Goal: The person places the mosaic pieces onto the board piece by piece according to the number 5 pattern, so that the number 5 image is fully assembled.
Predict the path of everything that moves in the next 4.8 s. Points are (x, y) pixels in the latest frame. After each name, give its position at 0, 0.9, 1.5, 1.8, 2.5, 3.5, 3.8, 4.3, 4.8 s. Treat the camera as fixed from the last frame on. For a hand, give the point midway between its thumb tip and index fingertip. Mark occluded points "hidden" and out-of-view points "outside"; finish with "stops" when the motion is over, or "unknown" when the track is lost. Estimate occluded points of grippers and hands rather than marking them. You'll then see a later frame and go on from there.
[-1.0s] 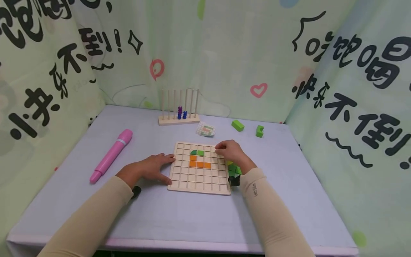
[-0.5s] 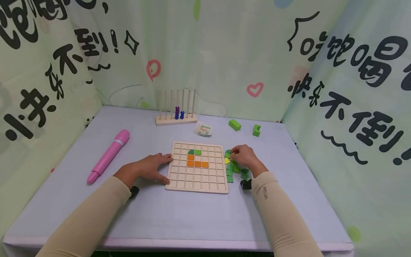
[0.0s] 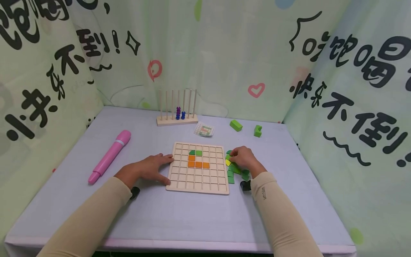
light green square tile: (229, 157) (229, 157) (218, 154) (210, 152) (206, 154) stops
right hand: (235, 156) (234, 156) (225, 151) (216, 150) (212, 151) (218, 151) (227, 154) (239, 161) (240, 163)

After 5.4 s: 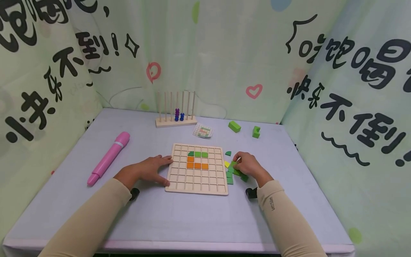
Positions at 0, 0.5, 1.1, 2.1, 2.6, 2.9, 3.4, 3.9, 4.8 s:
light green square tile: (234, 163) (226, 159) (212, 153) stops
yellow quarter-circle tile: (227, 164) (227, 164) (227, 164) (227, 164) (227, 164) (227, 164) (227, 163) (230, 161) (214, 164)
right hand: (239, 163) (232, 157) (218, 151) (217, 153) (230, 158) (232, 162) (231, 162) (233, 162) (220, 164)

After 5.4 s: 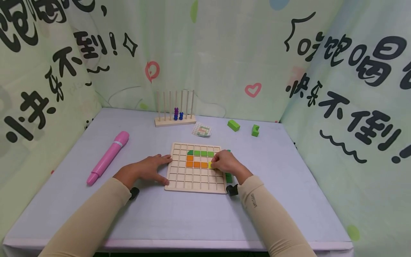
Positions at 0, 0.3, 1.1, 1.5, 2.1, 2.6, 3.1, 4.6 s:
green square tile: (230, 169) (230, 169) (230, 169) (230, 168) (231, 167) (222, 167) (212, 171) (211, 172)
right hand: (217, 165) (217, 165) (233, 163) (236, 167) (236, 166) (228, 164) (218, 168) (227, 168)

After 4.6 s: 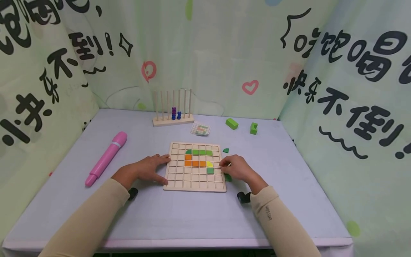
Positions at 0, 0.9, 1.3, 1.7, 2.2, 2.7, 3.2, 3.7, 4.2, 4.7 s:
green square tile: hidden (228, 171) (227, 171) (227, 169) (212, 177) stops
right hand: (225, 167) (232, 171) (233, 170) (232, 168) (218, 175) (217, 176) (216, 176) (226, 161) (232, 148) (232, 152)

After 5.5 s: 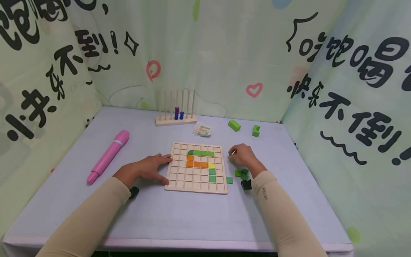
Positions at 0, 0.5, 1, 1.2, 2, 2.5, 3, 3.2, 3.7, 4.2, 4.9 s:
dark green quarter-circle tile: (232, 153) (221, 168) (213, 182) (212, 185) stops
green square tile: (244, 176) (244, 176) (244, 176) (244, 176) (244, 176) (244, 176) (244, 176) (244, 177) (243, 178) (232, 175) (206, 183)
right hand: (234, 156) (227, 167) (220, 180) (219, 183) (218, 184) (237, 175) (251, 177) (251, 177) (248, 179) (239, 174) (213, 180)

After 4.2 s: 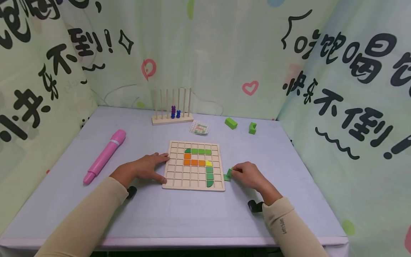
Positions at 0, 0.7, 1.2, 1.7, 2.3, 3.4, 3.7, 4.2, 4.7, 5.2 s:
green square tile: (229, 173) (204, 181) (202, 183) (202, 184) (202, 184) (202, 184) (202, 184) (202, 184) hidden hidden
green square tile: (227, 178) (227, 178) (227, 178) (227, 178) (227, 178) (227, 178) (224, 174) (207, 176) (195, 182) (193, 183)
right hand: (236, 172) (211, 178) (209, 181) (210, 179) (234, 175) (234, 176) (232, 172) (215, 175) (202, 180) (201, 180)

